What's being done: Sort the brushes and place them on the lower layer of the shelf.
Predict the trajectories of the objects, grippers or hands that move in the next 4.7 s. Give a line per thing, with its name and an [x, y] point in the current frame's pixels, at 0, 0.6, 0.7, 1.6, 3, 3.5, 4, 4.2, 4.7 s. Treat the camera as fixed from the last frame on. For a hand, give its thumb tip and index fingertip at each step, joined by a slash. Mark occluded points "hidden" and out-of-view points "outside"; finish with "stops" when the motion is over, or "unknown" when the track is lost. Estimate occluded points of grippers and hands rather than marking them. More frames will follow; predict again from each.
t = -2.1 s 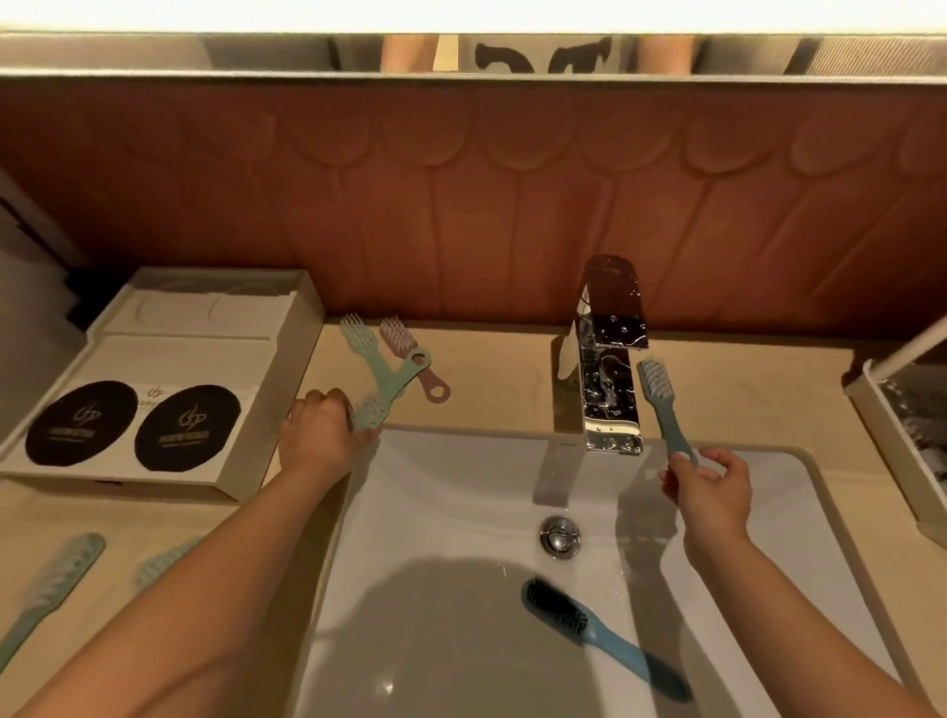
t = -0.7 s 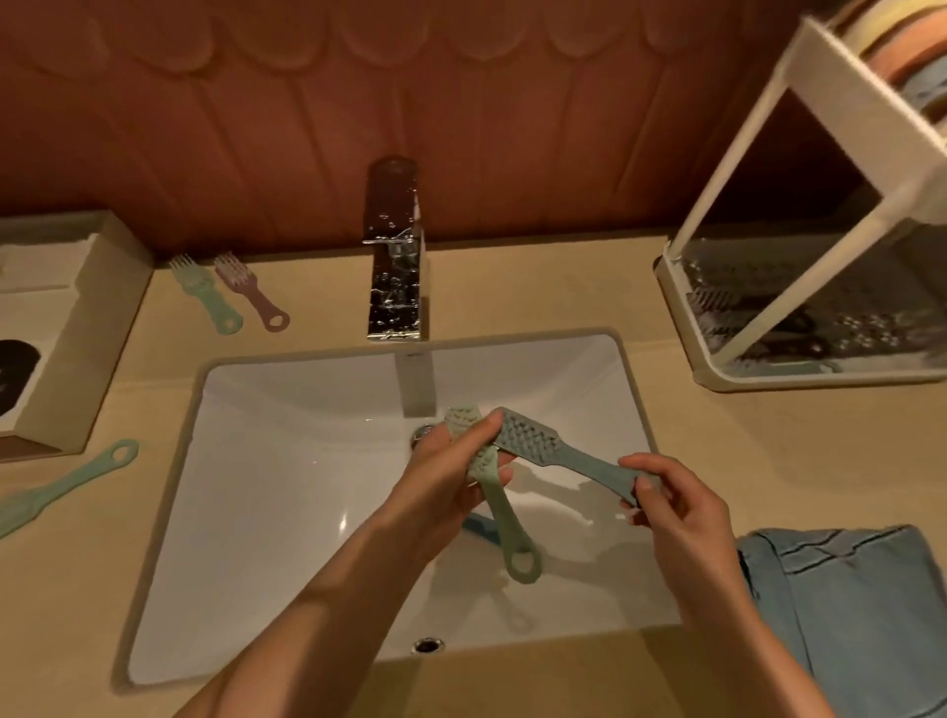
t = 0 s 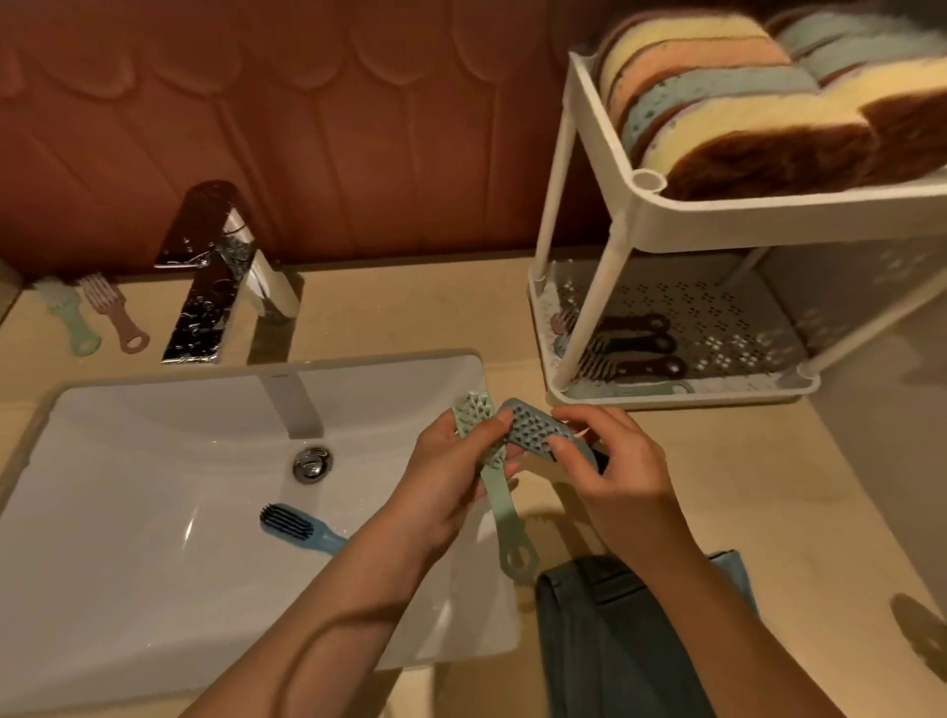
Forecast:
gray-blue brush with white bristles: [559, 441] [641, 356] [631, 330] hidden [615, 299] stops
green brush with white bristles: [497, 486] [528, 401] [521, 393] [510, 406] [685, 381] [689, 380] [683, 396] stops
left hand: [511, 412]/[513, 407] [493, 342]/[498, 352] [485, 337]/[491, 345] [474, 373]/[478, 375] [589, 340]/[571, 340] [564, 412]/[534, 391] [426, 482]/[429, 466] [309, 515]/[319, 500] outside/[21, 527]
right hand: [549, 435]/[546, 414] [650, 350]/[641, 339] [634, 326]/[626, 312] [610, 296]/[607, 290] [675, 373]/[661, 369] [653, 377]/[640, 375] [480, 460]/[468, 471] [358, 492]/[350, 503] [101, 530]/[100, 544]

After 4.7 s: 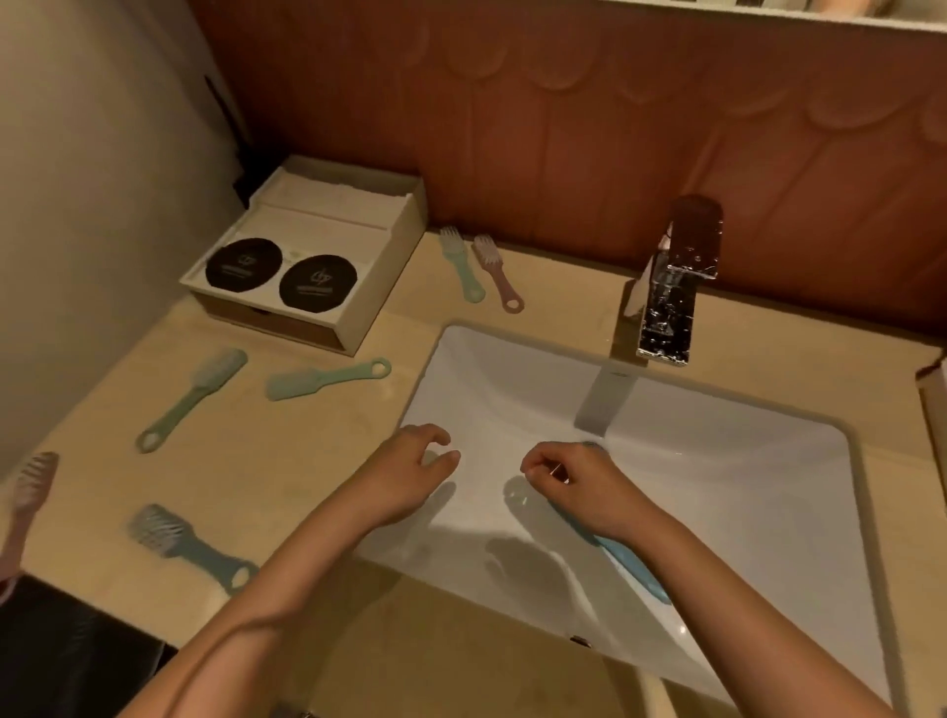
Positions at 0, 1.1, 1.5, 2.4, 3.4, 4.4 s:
pink brush with white bristles: [499, 274] [493, 275] [494, 294] [549, 416] outside outside
green brush with white bristles: [327, 379] [340, 383] [348, 369] [517, 459] [931, 599] outside
left hand: [455, 448]/[453, 433] [316, 387]/[294, 369] [336, 383]/[308, 374] [484, 397]/[501, 390] [901, 513]/[920, 523] outside
right hand: [530, 467]/[520, 476] [497, 344]/[510, 309] [504, 326]/[506, 330] [614, 464]/[597, 437] outside outside

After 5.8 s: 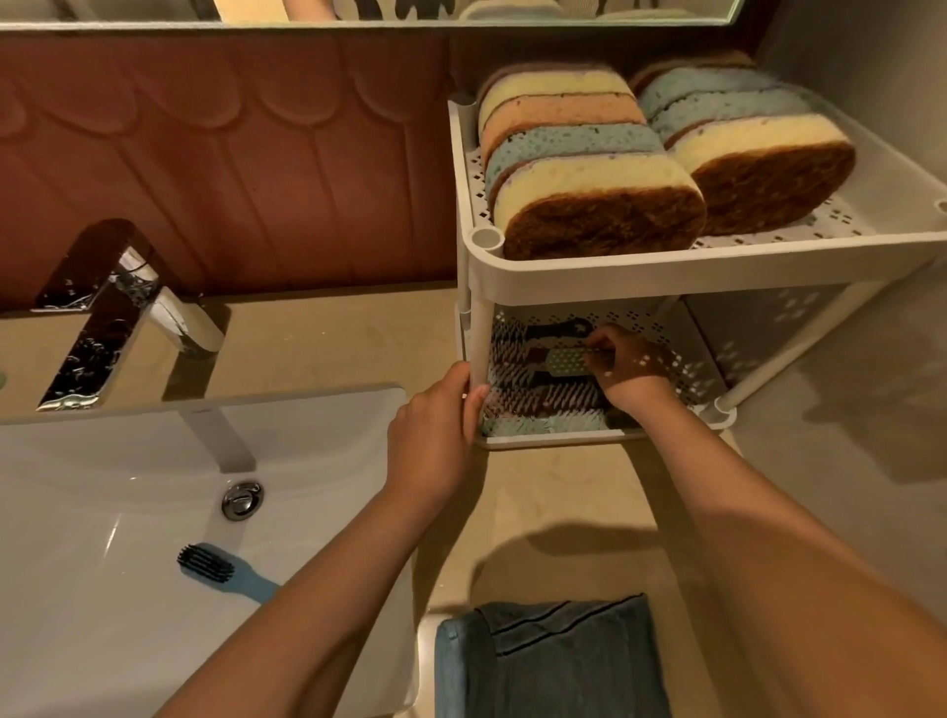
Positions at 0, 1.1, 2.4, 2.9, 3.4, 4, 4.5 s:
green brush with white bristles: outside outside outside outside outside outside [28, 549]
left hand: [485, 377]/[473, 385] [400, 517]/[404, 524] outside outside outside outside outside
right hand: [585, 356]/[586, 348] [424, 495]/[414, 498] outside outside outside outside [126, 538]/[78, 535]

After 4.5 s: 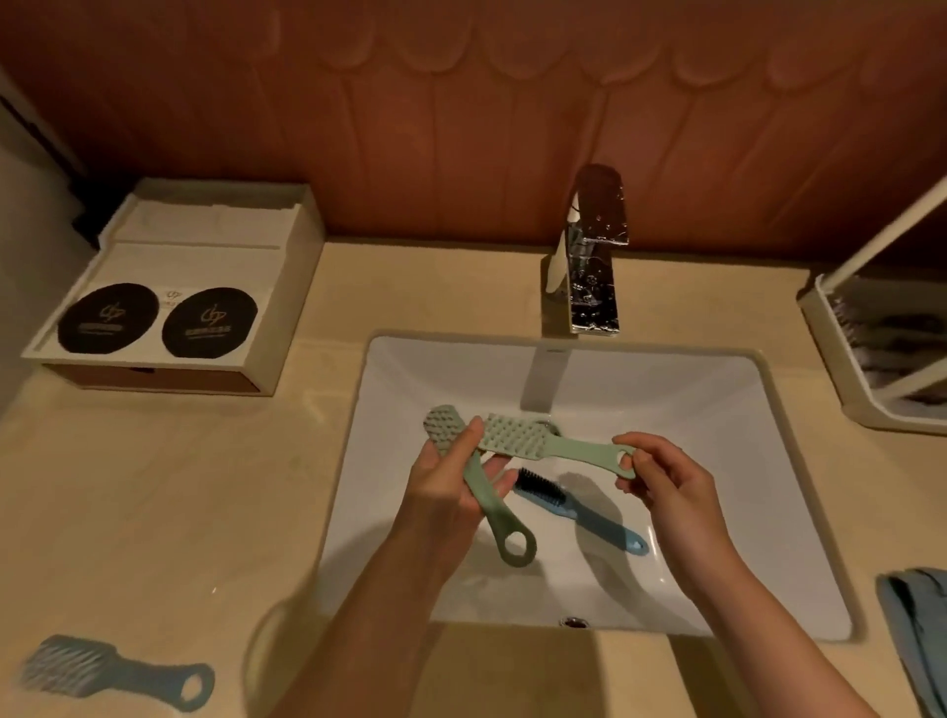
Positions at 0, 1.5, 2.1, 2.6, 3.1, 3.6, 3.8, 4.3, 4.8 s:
green brush with white bristles: [559, 447] outside outside outside outside hidden hidden hidden hidden
green brush with white bristles: [479, 484] [895, 434] [931, 436] outside outside outside outside outside outside
left hand: [482, 426]/[485, 416] [833, 385]/[849, 394] [856, 388]/[888, 402] [944, 404]/[946, 398] outside outside outside outside outside
right hand: [637, 452]/[611, 443] outside outside/[936, 326] outside outside outside outside outside outside

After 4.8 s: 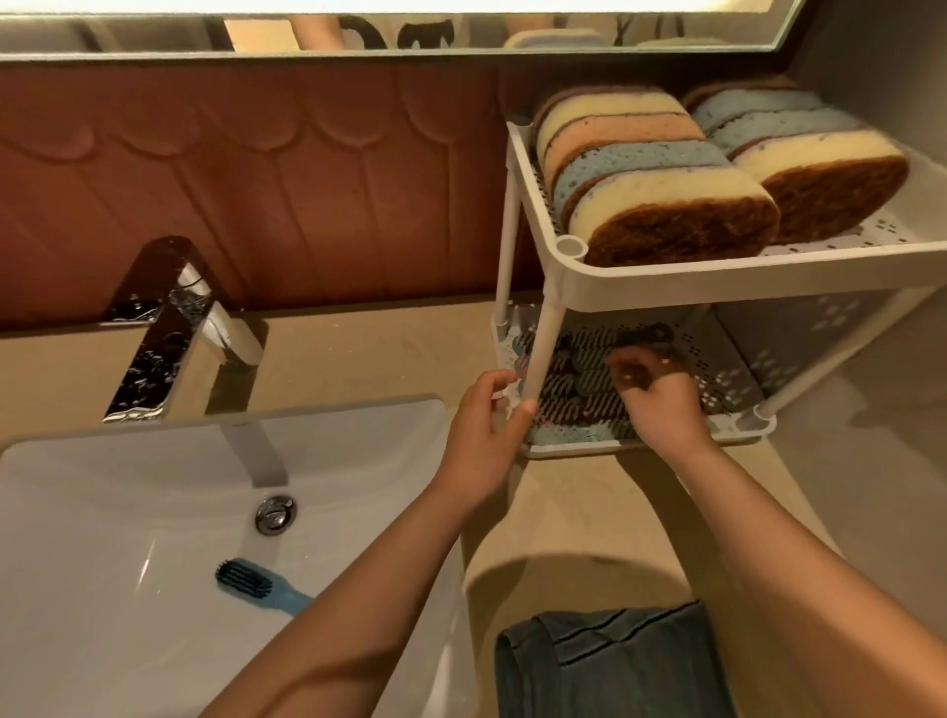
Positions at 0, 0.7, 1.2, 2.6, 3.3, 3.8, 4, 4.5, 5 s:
gray-blue brush with white bristles: hidden outside outside outside outside outside [98, 610] [420, 544] [649, 437]
pink brush with white bristles: hidden hidden outside outside outside outside outside [111, 623] [436, 522]
left hand: [531, 392]/[526, 370] [245, 605]/[267, 590] outside outside outside outside outside [235, 520]/[252, 505] [437, 450]/[436, 468]
right hand: [614, 367]/[604, 358] [319, 577]/[291, 582] outside outside outside outside [78, 611]/[68, 599] [411, 515]/[412, 492] [656, 401]/[649, 401]

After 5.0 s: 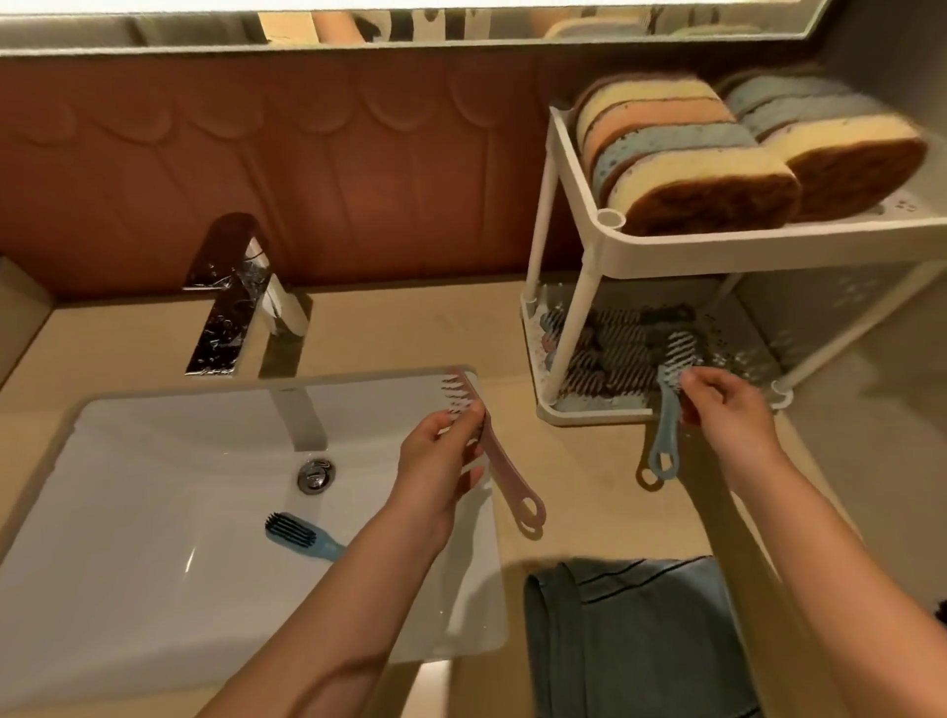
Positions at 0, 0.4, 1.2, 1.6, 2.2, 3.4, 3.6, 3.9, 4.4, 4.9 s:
gray-blue brush with white bristles: [672, 403] [693, 339] [680, 347] [680, 347] [680, 347] hidden hidden hidden hidden hidden
pink brush with white bristles: [493, 449] [532, 433] [599, 452] [678, 428] [701, 350] hidden hidden hidden hidden hidden
blue brush with black bristles: [327, 546] [327, 546] [327, 546] [327, 546] [327, 546] [327, 546] [327, 546] [327, 543] [304, 522] [280, 485]
left hand: [480, 404]/[479, 419] [503, 399]/[502, 418] [585, 416]/[568, 427] [618, 395]/[583, 391] [581, 336]/[558, 347] [328, 538]/[336, 550] [241, 529]/[261, 535] [200, 537]/[214, 540] [199, 537]/[214, 523] [224, 513]/[251, 480]
right hand: [680, 369]/[673, 370] [689, 307]/[689, 314] [616, 418]/[603, 394] [641, 425]/[635, 397] [701, 350]/[702, 352] [387, 530]/[382, 528] [340, 553]/[352, 534] [315, 551]/[321, 525] [276, 525]/[297, 501] [273, 475]/[263, 477]

